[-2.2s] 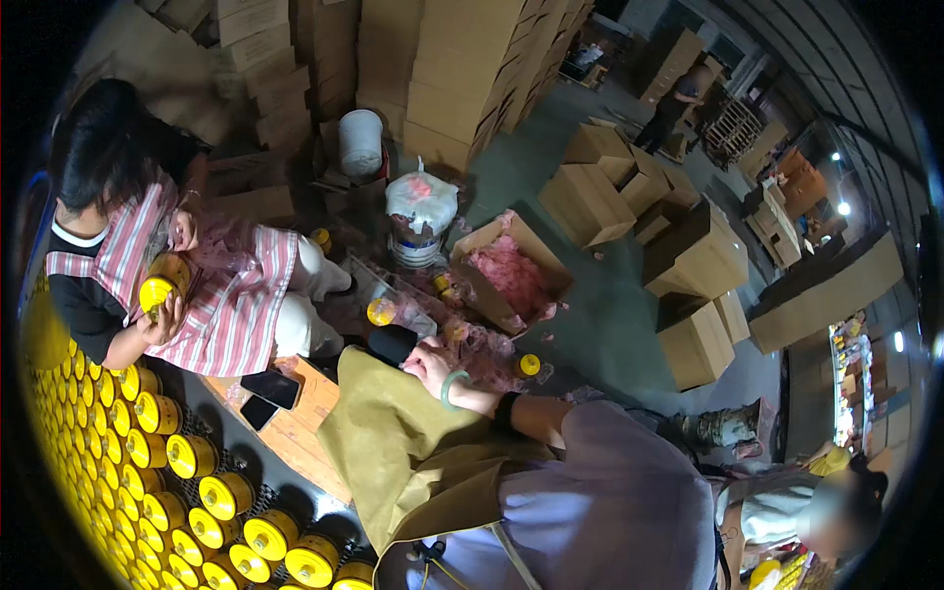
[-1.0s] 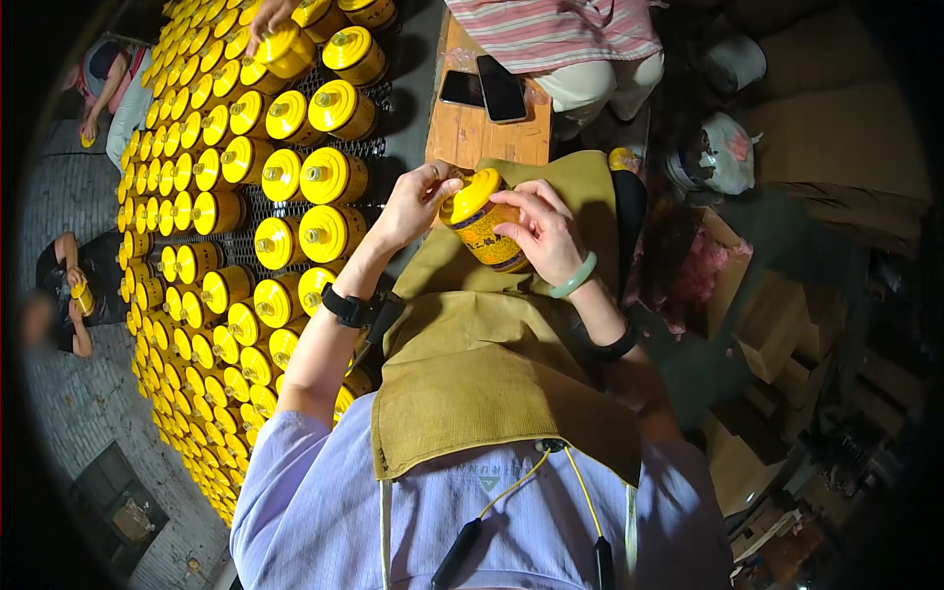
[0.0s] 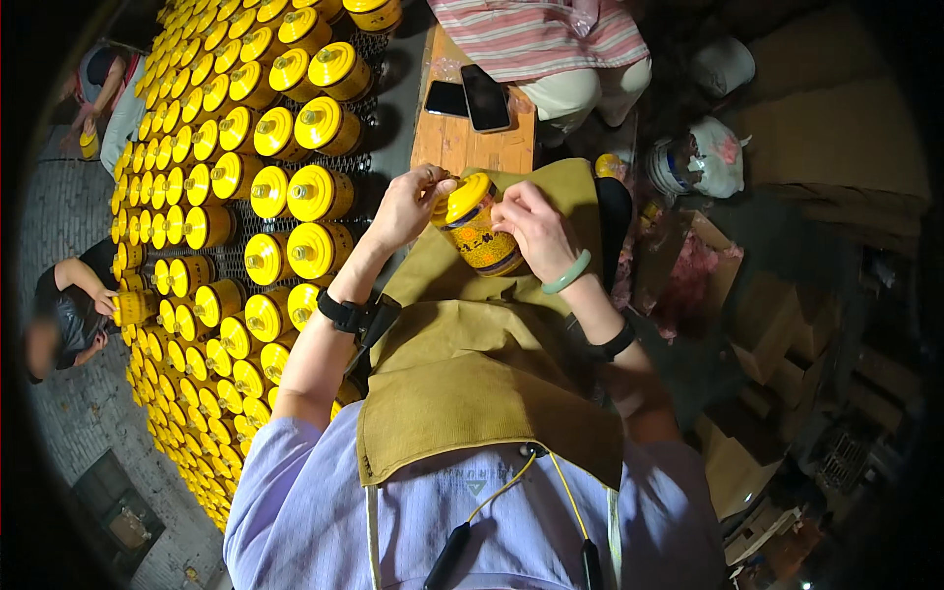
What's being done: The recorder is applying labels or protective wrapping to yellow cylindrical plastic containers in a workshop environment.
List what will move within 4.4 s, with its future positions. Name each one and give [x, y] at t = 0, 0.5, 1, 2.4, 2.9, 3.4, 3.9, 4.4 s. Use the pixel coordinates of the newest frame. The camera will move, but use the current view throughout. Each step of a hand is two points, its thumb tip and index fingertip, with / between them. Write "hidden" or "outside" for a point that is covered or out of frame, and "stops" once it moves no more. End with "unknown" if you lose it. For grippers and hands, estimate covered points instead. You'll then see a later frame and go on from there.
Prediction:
yellow lidded container: [478, 224] [478, 214] [485, 209] [248, 160] [230, 291] stops
yellow lidded container: [207, 226] [207, 226] [207, 226] [207, 226] [207, 226] [199, 228] [169, 235] [448, 185]
clear plastic film: hidden hidden [479, 210] [622, 208] [639, 215] [621, 213] hidden hidden
left hand: [450, 182]/[445, 183] [448, 176]/[442, 176] [451, 166]/[440, 169] [214, 196]/[218, 187] [225, 293]/[223, 297] [202, 229]/[196, 235] [143, 263]/[140, 260] [391, 166]/[402, 162]
right hand: [504, 228]/[502, 219] [499, 216]/[497, 210] [505, 207]/[505, 203] [608, 219]/[607, 201] [631, 219]/[647, 211] [610, 213]/[626, 194] [649, 232]/[654, 228] [520, 202]/[523, 171]

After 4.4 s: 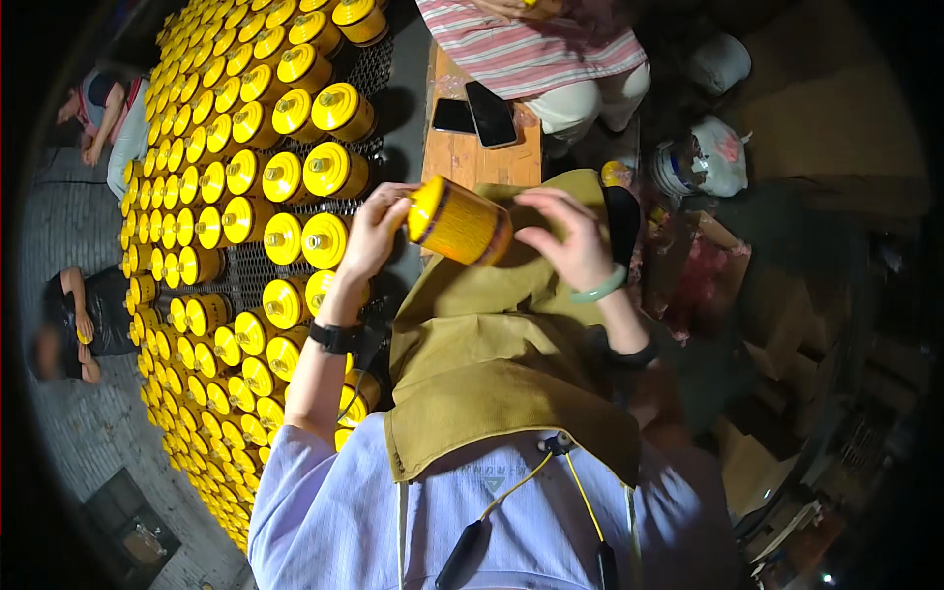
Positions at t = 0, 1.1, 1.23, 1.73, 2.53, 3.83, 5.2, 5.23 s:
yellow lidded container: [460, 223] [482, 225] [485, 225] [482, 212] [479, 175] [479, 141] [492, 141] [494, 145]
clear plastic film: hidden hidden hidden [482, 224] [654, 149] [563, 151] [594, 76] [597, 73]
left hand: [402, 204]/[412, 199] [452, 200]/[455, 193] [452, 198]/[455, 191] [445, 183]/[444, 187] [418, 158]/[427, 158] [398, 160]/[412, 153] [412, 147]/[425, 135] [415, 148]/[428, 137]
right hand: [532, 235]/[534, 204] [494, 237]/[493, 222] [495, 232]/[499, 218] [505, 214]/[499, 212] [669, 177]/[647, 144] [550, 145]/[562, 140] [609, 87]/[600, 87] [617, 79]/[603, 78]

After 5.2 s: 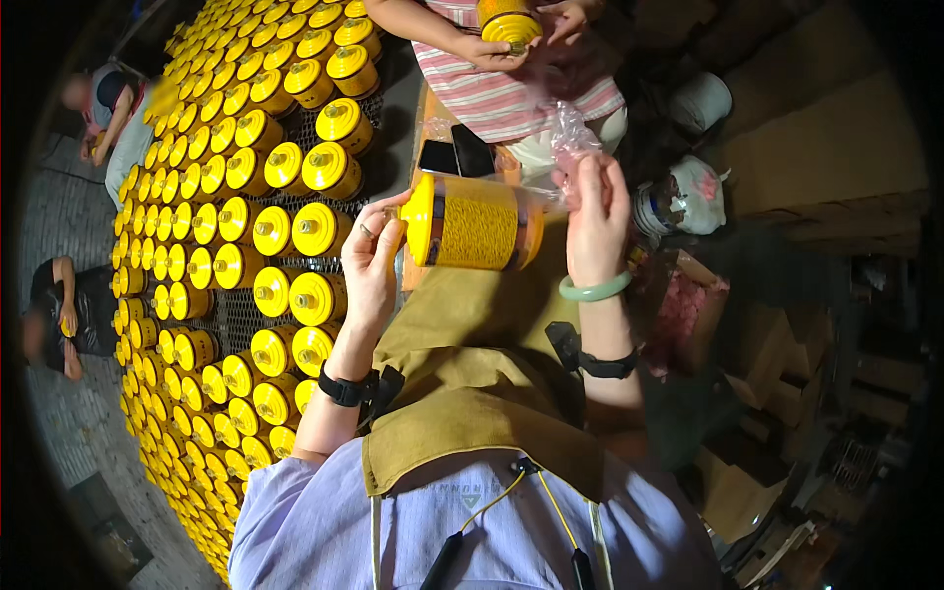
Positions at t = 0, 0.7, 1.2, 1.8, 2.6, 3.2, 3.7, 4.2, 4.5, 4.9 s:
yellow lidded container: [470, 223] [209, 277] [227, 341] stops
yellow lidded container: [234, 267] [234, 267] [234, 267] [234, 267] [440, 269] [465, 273] [465, 267] [465, 264] [469, 263] [469, 253]
left hand: [397, 222]/[410, 210] [180, 311]/[180, 301] [214, 347]/[206, 346] [219, 271]/[215, 272] [414, 226]/[423, 228] [444, 232]/[445, 234] [443, 230]/[443, 233] [443, 228]/[439, 228] [443, 224]/[439, 228] [439, 219]/[434, 223]
right hand: [590, 158]/[576, 156] [661, 262]/[667, 257] [594, 260]/[599, 245] [569, 277]/[573, 256] [439, 309]/[463, 226] [474, 280]/[479, 260] [472, 277]/[472, 254] [468, 279]/[469, 249] [480, 264]/[485, 246] [502, 240]/[497, 246]

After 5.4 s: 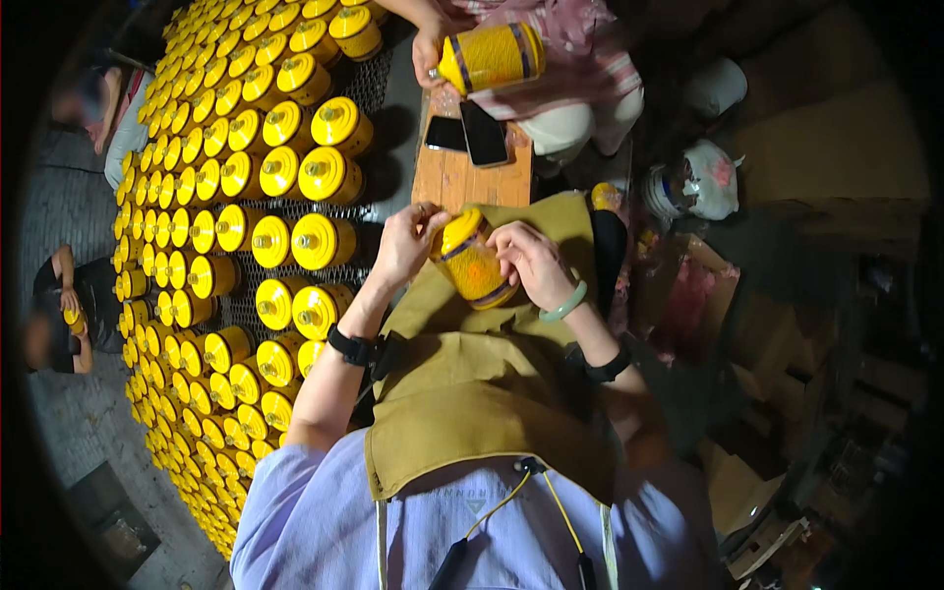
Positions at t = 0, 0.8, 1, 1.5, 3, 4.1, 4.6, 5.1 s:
yellow lidded container: [474, 260] [469, 205] [473, 217] [331, 202] hidden hidden hidden hidden
yellow lidded container: [211, 276] [211, 276] [211, 276] [211, 276] [208, 268] [483, 239] [485, 233] [483, 230]
clear plastic film: [469, 246] [493, 269] [543, 183] [626, 221] hidden hidden hidden hidden
left hand: [445, 216]/[440, 218] [407, 190]/[422, 202] [396, 189]/[416, 196] [274, 219]/[280, 219] [168, 272]/[171, 267] [461, 188]/[452, 194] [462, 186]/[448, 191] [461, 190]/[455, 190]
right hand: [507, 247]/[498, 249] [478, 322]/[471, 311] [541, 211]/[539, 183] [608, 221]/[619, 207] [566, 208]/[555, 190] [496, 239]/[500, 221] [500, 223]/[505, 207] [515, 215]/[509, 214]

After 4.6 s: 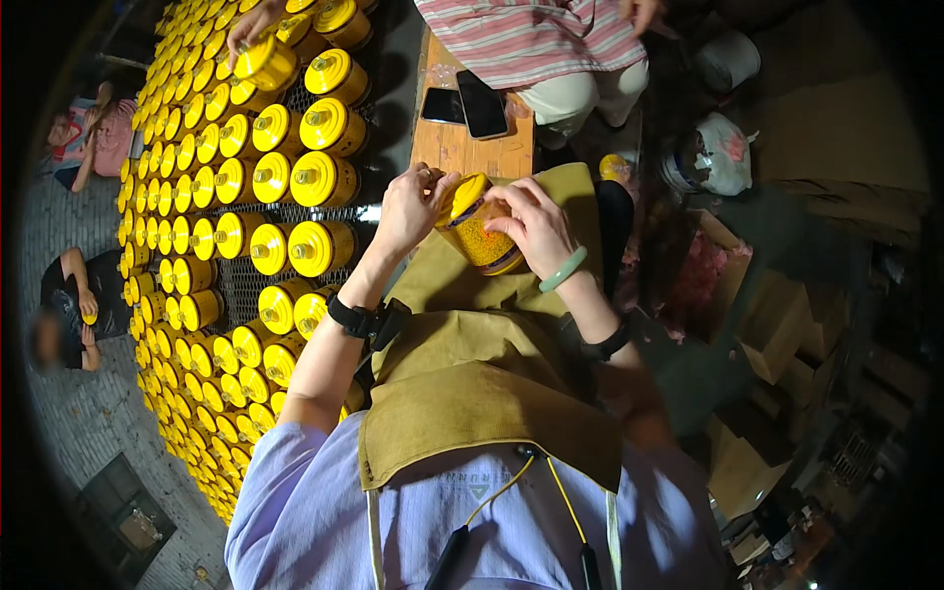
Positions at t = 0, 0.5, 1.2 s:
right hand: [495, 218]/[499, 202] [510, 210]/[503, 210] [520, 255]/[528, 246]

